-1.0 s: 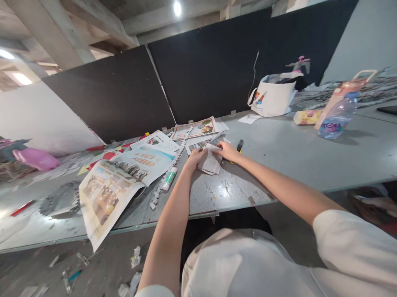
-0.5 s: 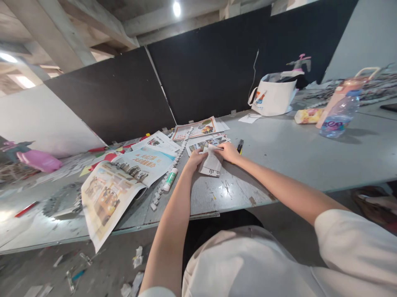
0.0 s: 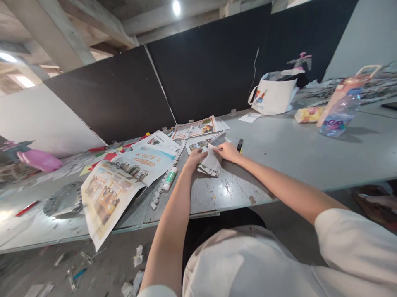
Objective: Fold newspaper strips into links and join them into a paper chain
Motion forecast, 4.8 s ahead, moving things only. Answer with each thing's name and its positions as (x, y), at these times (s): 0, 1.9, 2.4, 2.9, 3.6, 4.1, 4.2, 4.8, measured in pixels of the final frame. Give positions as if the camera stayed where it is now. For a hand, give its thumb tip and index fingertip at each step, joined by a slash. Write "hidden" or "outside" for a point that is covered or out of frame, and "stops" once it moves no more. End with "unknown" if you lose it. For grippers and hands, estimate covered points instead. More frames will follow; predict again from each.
green and white glue stick: (169, 178) (180, 168) (176, 135) (190, 143) (208, 153) (213, 145) (213, 145) (215, 141)
white glue stick cap: (166, 186) hidden hidden hidden (204, 157) (208, 153) (209, 153) (209, 149)
folded newspaper chain: (171, 168) (178, 154) (183, 141) (190, 149) (207, 166) stops
left hand: (209, 154)/(208, 152) (182, 174)/(178, 176) (183, 139)/(180, 146) unknown
right hand: (213, 149)/(223, 153) (213, 160)/(209, 153) (213, 161)/(209, 157) (214, 159)/(211, 155) (212, 154)/(203, 149) (206, 146)/(214, 152) (207, 143)/(216, 151) (209, 137)/(218, 146)

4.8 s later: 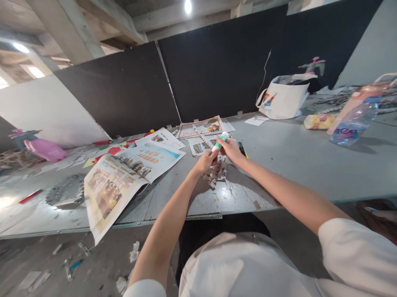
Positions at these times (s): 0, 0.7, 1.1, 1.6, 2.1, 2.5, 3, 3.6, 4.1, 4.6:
green and white glue stick: (220, 142) (215, 145) (245, 127) (225, 142) (223, 148) (223, 151) (221, 148) (222, 150) (221, 153) (216, 153)
white glue stick cap: (215, 149) hidden hidden hidden hidden (182, 158) stops
left hand: (221, 146)/(214, 157) (218, 159)/(213, 160) (217, 161)/(206, 162) (187, 153)/(184, 158) (192, 152)/(196, 147) (215, 162)/(220, 158) (219, 173)/(221, 159) (221, 164)/(220, 156) (212, 165)/(221, 160) (209, 167)/(218, 162)
right hand: (215, 137)/(223, 146) (208, 142)/(218, 152) (243, 115)/(245, 130) (221, 133)/(224, 139) (222, 129)/(217, 141) (217, 136)/(222, 141) (220, 134)/(220, 140) (217, 136)/(224, 141) (209, 145)/(218, 150) (206, 149)/(216, 158)

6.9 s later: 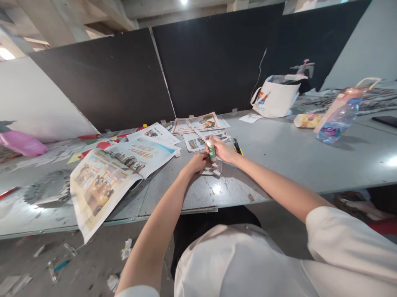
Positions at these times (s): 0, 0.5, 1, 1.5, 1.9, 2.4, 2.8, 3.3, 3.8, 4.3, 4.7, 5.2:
green and white glue stick: (212, 150) (212, 151) (212, 152) (213, 152) (212, 150) (213, 151) (213, 152) (213, 156) (213, 160) (214, 165) (218, 167) (218, 168)
right hand: (209, 138)/(208, 143) (208, 139)/(210, 145) (207, 141)/(210, 144) (207, 141)/(210, 144) (209, 140)/(212, 144) (206, 139)/(209, 145) (207, 139)/(209, 147) (207, 144)/(208, 152) (207, 148)/(208, 156) (207, 158)/(210, 163) (210, 163)/(212, 164) (209, 163)/(212, 163)

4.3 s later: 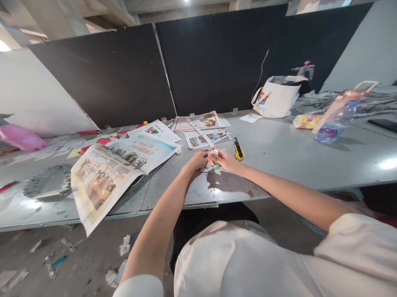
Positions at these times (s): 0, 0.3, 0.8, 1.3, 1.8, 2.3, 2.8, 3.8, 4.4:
green and white glue stick: (215, 162) (219, 164) (219, 165) (221, 147) (215, 147) (215, 154) (213, 156) (224, 155) (216, 147)
left hand: (209, 159)/(212, 161) (211, 157)/(216, 156) (209, 158)/(216, 155) (208, 157)/(216, 153) (205, 159)/(215, 153) (207, 157)/(215, 156) (207, 157)/(211, 160) (208, 157)/(216, 154) (205, 157)/(214, 152)
right hand: (210, 155)/(212, 159) (212, 160)/(214, 161) (211, 159)/(213, 160) (214, 133)/(217, 136) (207, 140)/(211, 144) (208, 142)/(212, 147) (205, 147)/(209, 151) (215, 142)/(219, 146) (208, 138)/(212, 143)

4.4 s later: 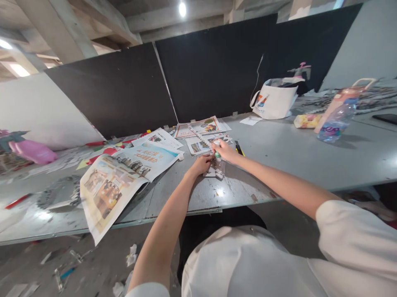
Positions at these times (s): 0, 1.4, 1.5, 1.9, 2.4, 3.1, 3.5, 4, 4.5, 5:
green and white glue stick: (217, 152) (221, 153) (221, 153) (219, 158) (223, 168) (236, 130) (251, 130) (251, 135) stops
left hand: (208, 163)/(217, 157) (210, 163)/(218, 159) (209, 163)/(217, 158) (211, 163)/(218, 161) (211, 162)/(218, 164) (208, 163)/(200, 162) (204, 161)/(203, 160) (202, 158)/(203, 159) (210, 162)/(202, 162) (210, 163)/(200, 158)
right hand: (209, 144)/(213, 148) (214, 144)/(216, 149) (213, 144)/(217, 149) (211, 148)/(215, 153) (213, 159)/(217, 164) (238, 123)/(243, 128) (246, 133)/(249, 132) (247, 139)/(251, 132) stops

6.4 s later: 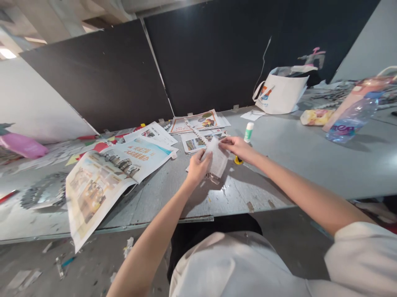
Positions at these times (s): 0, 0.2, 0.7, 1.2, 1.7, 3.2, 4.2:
folded newspaper chain: (205, 141) (210, 149) (210, 152) stops
small newspaper piece: (216, 158) (221, 167) (225, 173) stops
left hand: (211, 152)/(207, 160) (207, 163)/(209, 164) (211, 173)/(215, 167) (213, 174)/(218, 168) (217, 180)/(218, 169) (216, 178)/(220, 169) (215, 175)/(216, 162)
right hand: (217, 143)/(218, 145) (217, 153)/(220, 154) (216, 160)/(219, 160) (215, 158)/(218, 158) (215, 158)/(218, 158) (215, 160)/(216, 156) (217, 157)/(216, 156)

